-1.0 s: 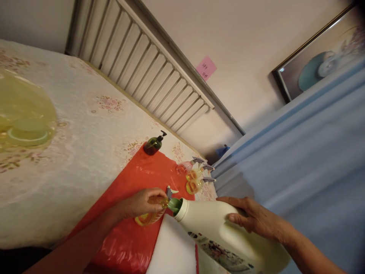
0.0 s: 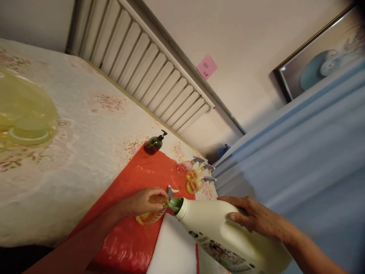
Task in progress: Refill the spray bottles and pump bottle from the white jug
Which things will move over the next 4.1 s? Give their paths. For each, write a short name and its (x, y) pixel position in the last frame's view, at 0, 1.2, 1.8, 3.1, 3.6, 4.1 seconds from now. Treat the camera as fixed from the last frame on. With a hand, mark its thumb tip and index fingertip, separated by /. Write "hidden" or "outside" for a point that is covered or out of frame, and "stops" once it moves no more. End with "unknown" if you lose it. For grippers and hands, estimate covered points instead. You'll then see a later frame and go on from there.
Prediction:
white detergent jug: (229, 234) (228, 237) (220, 226) (157, 165) stops
grey trigger spray head: (171, 191) (171, 191) (171, 191) (171, 191) (172, 194) (189, 185)
left hand: (162, 207)/(168, 202) (163, 207)/(168, 201) (162, 206)/(169, 200) (167, 197)/(168, 199) (155, 214)/(168, 199) (156, 212)/(167, 200)
right hand: (227, 215)/(214, 202) (228, 218)/(214, 204) (229, 218)/(226, 216) (173, 182)/(173, 172) (175, 202)/(172, 197) (189, 192)/(186, 188)

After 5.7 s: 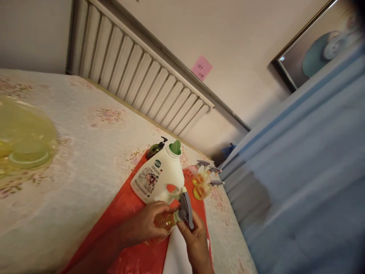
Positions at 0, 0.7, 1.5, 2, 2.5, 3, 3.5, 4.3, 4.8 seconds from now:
yellow spray bottle: (161, 223) (160, 239) (160, 238) (161, 251) (164, 260) (166, 269) hidden hidden hidden
grey trigger spray head: (185, 210) (185, 219) (181, 223) (178, 221) (176, 219) (181, 224) (176, 221) stops
left hand: (165, 230)/(175, 214) (167, 243)/(174, 229) (168, 243)/(174, 230) (172, 242)/(174, 220) unknown
right hand: (178, 221)/(177, 208) (177, 232)/(176, 220) (171, 234)/(172, 225) (170, 235)/(173, 228) (171, 231)/(173, 224) (178, 237)/(174, 232) (170, 235)/(174, 227) (171, 234)/(173, 227) (175, 234)/(174, 227)

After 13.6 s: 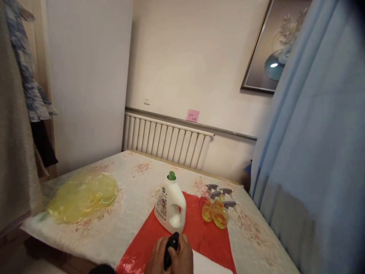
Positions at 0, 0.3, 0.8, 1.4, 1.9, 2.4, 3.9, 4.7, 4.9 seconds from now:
right hand: (174, 249)/(171, 242) (174, 251)/(172, 240) (176, 250)/(173, 233) (175, 249)/(174, 234) (172, 247)/(172, 238) (174, 249)/(174, 234) (174, 248)/(172, 233) (173, 248)/(172, 234) (173, 247)/(172, 236)

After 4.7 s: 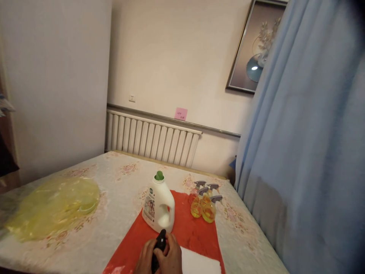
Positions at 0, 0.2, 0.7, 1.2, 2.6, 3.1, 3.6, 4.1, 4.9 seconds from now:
white detergent jug: (159, 204) (159, 204) (159, 204) (159, 204) (159, 204) (159, 204) (159, 204) (157, 204) (157, 179)
dark green pump bottle: (157, 256) (157, 257) (157, 257) (157, 257) (160, 258) (160, 260) (161, 261) (168, 246) (162, 236)
black pump head with tube: (162, 238) (162, 238) (162, 239) (165, 237) (205, 226) (187, 218) hidden hidden (181, 225)
left hand: (159, 259)/(158, 241) (159, 260)/(158, 241) (159, 260)/(158, 241) (159, 260)/(159, 240) (160, 263)/(159, 239) (160, 266)/(159, 241) outside/(159, 241) (162, 266)/(174, 234) (157, 250)/(168, 220)
right hand: (161, 251)/(160, 236) (161, 249)/(160, 238) (161, 250)/(160, 236) (162, 250)/(162, 232) (205, 221)/(203, 220) (187, 220)/(187, 219) (180, 218)/(181, 209) (166, 212)/(168, 212) (164, 185)/(167, 186)

